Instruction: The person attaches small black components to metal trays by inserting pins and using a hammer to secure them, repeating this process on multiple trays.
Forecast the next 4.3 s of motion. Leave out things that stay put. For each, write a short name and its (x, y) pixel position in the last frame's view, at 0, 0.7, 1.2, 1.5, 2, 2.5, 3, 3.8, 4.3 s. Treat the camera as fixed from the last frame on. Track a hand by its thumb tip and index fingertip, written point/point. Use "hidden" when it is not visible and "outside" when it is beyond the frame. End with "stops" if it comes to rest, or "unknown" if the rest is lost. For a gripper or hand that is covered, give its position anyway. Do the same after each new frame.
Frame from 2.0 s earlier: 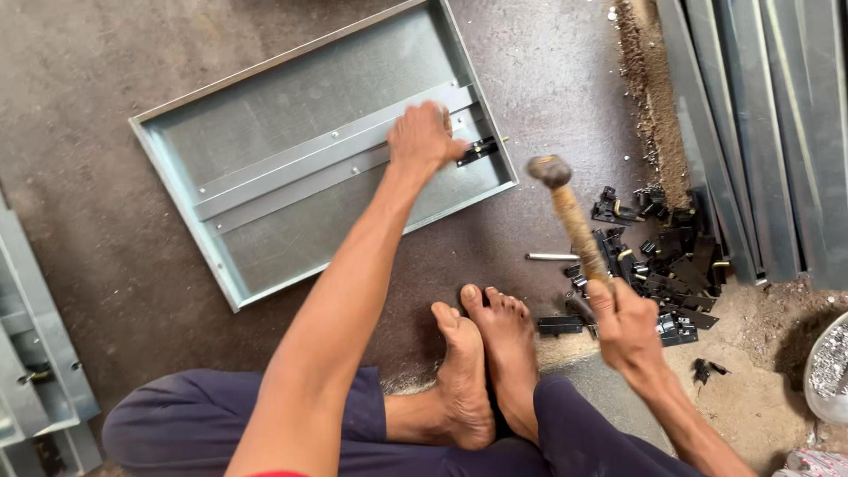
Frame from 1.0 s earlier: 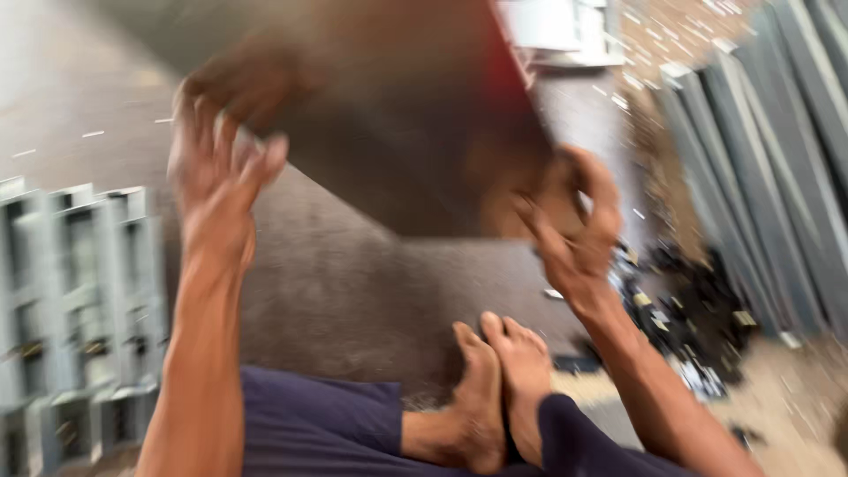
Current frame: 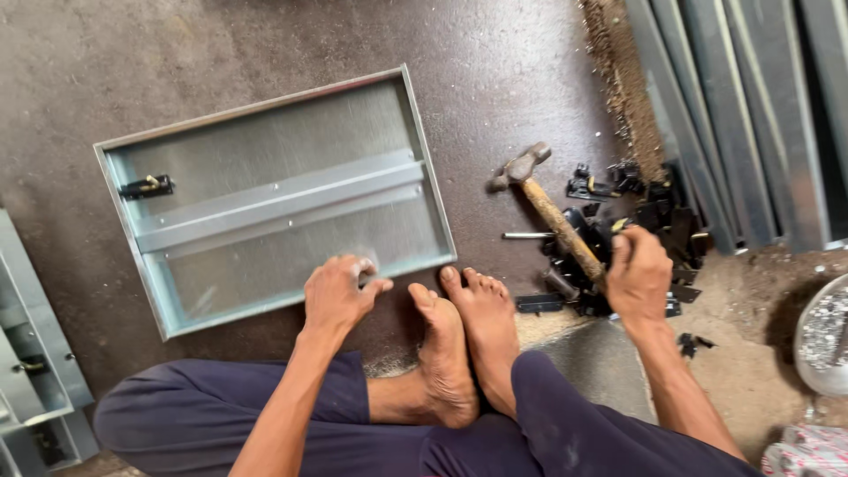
wooden-handled hammer: (554, 221) (554, 221) (554, 221) (554, 221) (554, 221) (536, 225) (506, 169) (513, 141) (591, 189)
black latch with brass pin: (620, 228) (357, 151) (382, 120) (384, 114) (386, 104) (397, 103) stops
short metal punch: (363, 274) (312, 155) (347, 131) (344, 130) (343, 134) (354, 128) (365, 121) (366, 127) hidden
left hand: (396, 280)/(374, 262) (344, 165)/(345, 138) (374, 136)/(373, 116) (385, 139)/(375, 116) (386, 130)/(377, 112) (394, 127)/(384, 108) (391, 122)/(383, 118) (391, 125)/(381, 108) (478, 188)/(487, 175)
right hand: (613, 239)/(620, 233) (612, 110)/(608, 102) (567, 88)/(564, 88) (433, 101)/(422, 87) (407, 131)/(421, 127) (508, 208)/(526, 193) (510, 214)/(521, 223) (517, 182)/(524, 209) (587, 231)/(584, 264)

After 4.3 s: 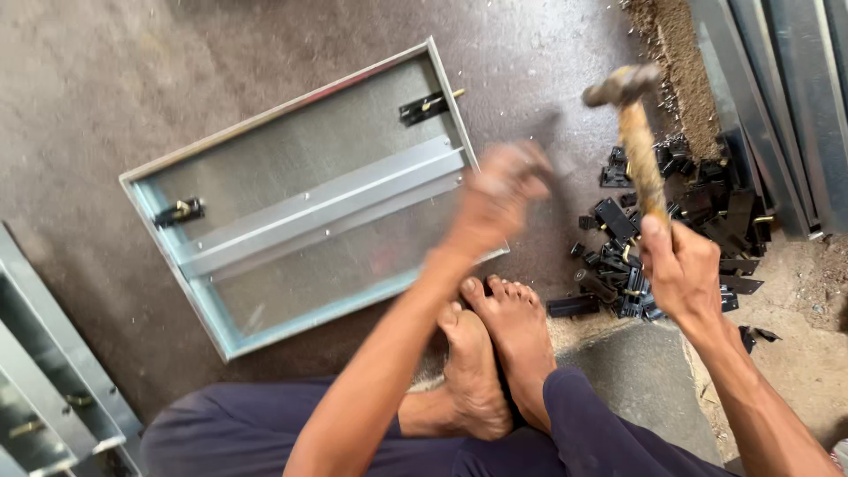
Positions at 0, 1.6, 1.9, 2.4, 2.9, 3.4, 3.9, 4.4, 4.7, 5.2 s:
shallow metal tray: (315, 199) (315, 199) (315, 199) (315, 199) (315, 199) (315, 199) (315, 199) (315, 199) (315, 199) (299, 243)
wooden-handled hammer: (643, 166) (639, 157) (623, 178) (567, 190) (511, 140) (558, 164) (625, 249) stops
thick steel cylinder: hidden hidden (513, 155) (424, 93) (415, 81) (411, 82) (630, 91) stops
short metal punch: hidden hidden hidden hidden hidden hidden (368, 133) (368, 185) (383, 306) (355, 328)
left hand: (519, 184)/(529, 170) (577, 278)/(579, 273) (504, 187)/(500, 165) (422, 95)/(427, 71) (432, 92)/(434, 64) (426, 79)/(423, 55) (425, 128)/(407, 115) (404, 169)/(389, 154) (409, 302)/(392, 294) (396, 320)/(374, 318)
right hand: (646, 223)/(641, 256) (653, 216)/(646, 250) (641, 234)/(645, 270) (595, 240)/(604, 271) (542, 200)/(559, 231) (575, 214)/(584, 237) (668, 137)/(671, 127) (670, 116)/(674, 118) (660, 139)/(667, 121) (619, 156)/(619, 151)

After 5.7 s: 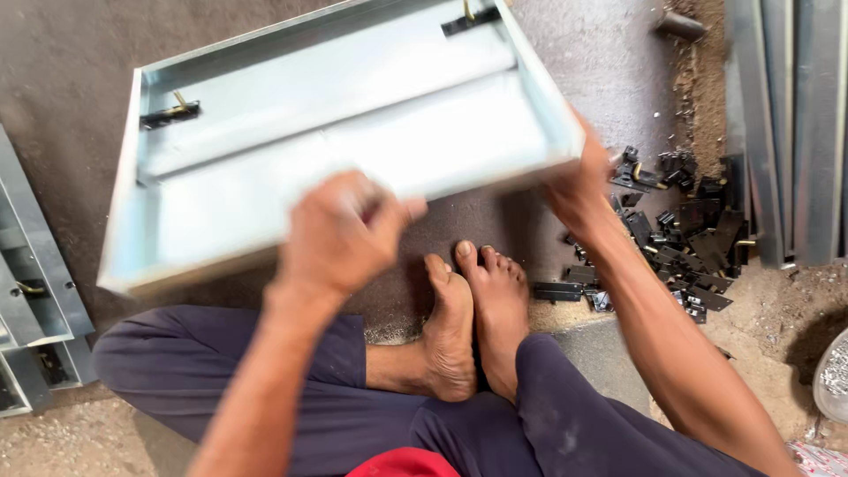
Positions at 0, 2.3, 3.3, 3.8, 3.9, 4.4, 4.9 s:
shallow metal tray: (338, 133) (348, 141) (348, 133) (358, 124) stops
wooden-handled hammer: hidden (521, 143) (518, 143) (707, 87) (721, 107) (618, 116) (589, 114)
black latch with brass pin: (472, 20) (486, 70) (482, 61) (479, 42) stops
thin steel rod punch: (572, 185) (572, 185) (572, 185) (573, 201) (587, 195) (466, 45) (468, 46)
left hand: (418, 203)/(374, 218) (460, 58)/(428, 5) (457, 64)/(426, 13) (571, 169)/(579, 174) (578, 170)/(587, 174) (464, 52)/(479, 33) (462, 58)/(480, 34)
right hand: (531, 147)/(548, 119) (539, 188)/(545, 220) (539, 190)/(541, 220) (666, 174)/(634, 202) (680, 187)/(648, 212) (612, 187)/(590, 218) (585, 173)/(578, 193)

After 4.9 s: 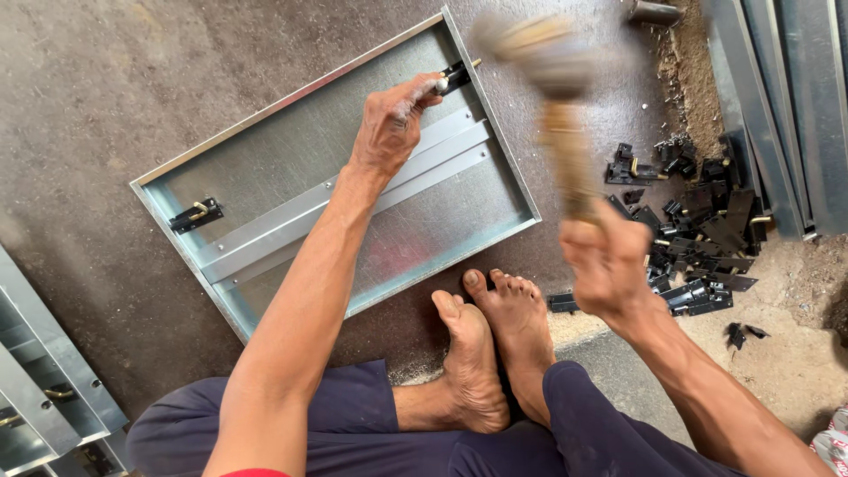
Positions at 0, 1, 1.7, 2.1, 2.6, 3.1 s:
shallow metal tray: (341, 183) (341, 183) (330, 192) (335, 194) (344, 192) (336, 200)
wooden-handled hammer: (570, 148) (523, 165) (482, 133) (482, 136) (543, 182) (620, 187)
black latch with brass pin: (453, 78) (453, 78) (428, 83) (432, 79) (438, 80) (439, 76)
thin steel rod punch: (432, 87) (335, 17) (353, 10) (362, 6) (369, 10) (561, 227)
left hand: (427, 100)/(443, 75) (385, 37)/(359, 25) (412, 84)/(357, 21) (411, 86)/(357, 20) (418, 89)/(363, 26) (438, 63)/(393, 49)
right hand: (575, 221)/(571, 233) (547, 224)/(552, 255) (531, 189)/(536, 220) (530, 184)/(536, 218) (568, 239)/(572, 266) (631, 235)/(632, 257)

